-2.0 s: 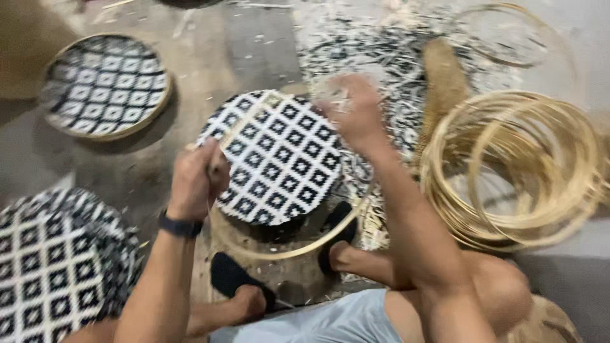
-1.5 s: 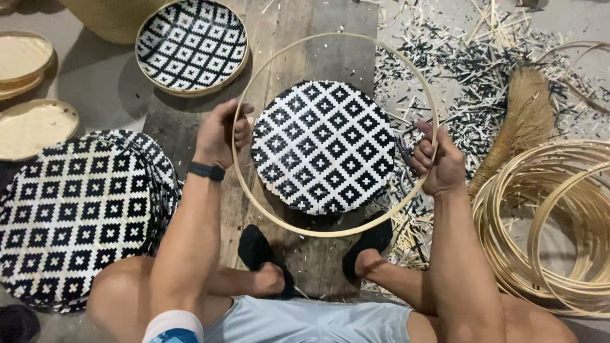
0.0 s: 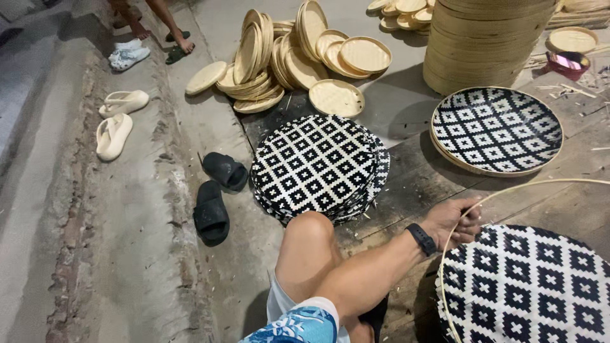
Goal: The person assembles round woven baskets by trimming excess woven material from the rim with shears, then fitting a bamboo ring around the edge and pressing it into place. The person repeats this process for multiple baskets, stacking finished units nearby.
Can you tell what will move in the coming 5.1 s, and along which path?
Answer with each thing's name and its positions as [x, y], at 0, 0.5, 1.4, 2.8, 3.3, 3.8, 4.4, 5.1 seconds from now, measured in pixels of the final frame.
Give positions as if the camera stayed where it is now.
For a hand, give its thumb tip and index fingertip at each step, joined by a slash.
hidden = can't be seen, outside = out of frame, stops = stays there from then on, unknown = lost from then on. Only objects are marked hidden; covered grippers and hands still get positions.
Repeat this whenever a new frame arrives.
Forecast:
thin bamboo ring: [553, 276] [542, 267] [477, 320] [479, 286] [475, 286] stops
black-and-white woven disc: [529, 291] [529, 291] [529, 291] [529, 291] [529, 291] [529, 291] [529, 291] [503, 276]
left hand: [476, 196]/[472, 213] [458, 198]/[453, 214] [426, 222]/[418, 233] [415, 235]/[415, 230] [413, 235]/[410, 229] [410, 234]/[407, 228] [412, 232]/[408, 227] [410, 314]/[442, 293]
right hand: [567, 306]/[557, 302] [564, 312]/[561, 311] outside outside outside outside outside outside/[441, 302]

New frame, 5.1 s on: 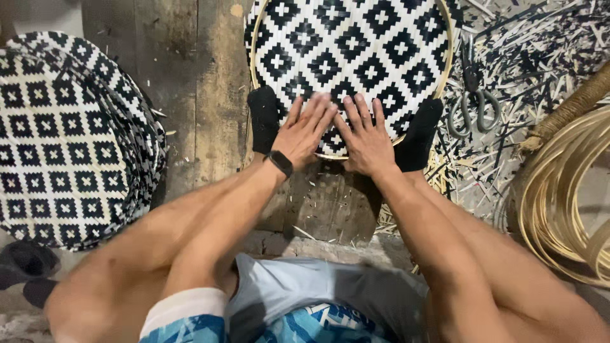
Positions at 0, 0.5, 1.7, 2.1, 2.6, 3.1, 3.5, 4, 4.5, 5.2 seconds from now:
thin bamboo ring: [351, 63] [353, 64] [353, 82] [355, 81] [348, 86] [346, 83] [344, 84] [360, 88] [358, 88] [359, 93]
black-and-white woven disc: [352, 65] [353, 66] [350, 80] [352, 82] [345, 87] [343, 84] [341, 86] [359, 89] [357, 89] [356, 95]
left hand: [319, 150]/[328, 104] [297, 149]/[311, 145] outside outside outside outside outside [267, 37]/[269, 56] [263, 68]/[258, 73] [265, 72]/[266, 90]
right hand: [349, 164]/[334, 112] [345, 156]/[333, 113] outside outside [437, 28]/[415, 46] outside/[426, 12] outside outside/[343, 3] [272, 30]/[299, 14] [268, 35]/[304, 28]

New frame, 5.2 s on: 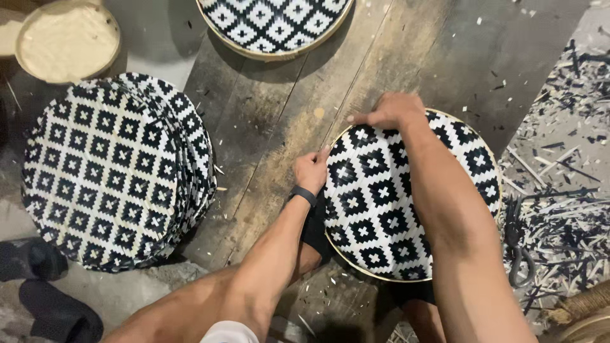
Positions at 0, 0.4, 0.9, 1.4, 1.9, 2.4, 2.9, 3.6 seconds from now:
thin bamboo ring: [412, 194] [415, 188] [416, 190] [417, 155] [415, 157] [448, 221] [415, 199] [441, 230]
black-and-white woven disc: [408, 194] [413, 187] [416, 190] [417, 155] [415, 157] [449, 221] [416, 198] [433, 242]
left hand: [329, 146]/[323, 159] [326, 151]/[321, 165] [328, 151]/[323, 158] [346, 216]/[351, 214] [346, 210]/[358, 210] [367, 176]/[362, 177] [341, 144]/[351, 147] [355, 134]/[367, 143]
right hand: [347, 122]/[377, 122] [331, 138]/[351, 132] [338, 134]/[359, 123] [435, 248]/[416, 232] [443, 239]/[430, 224] [571, 277]/[574, 274] [548, 216]/[515, 215] outside

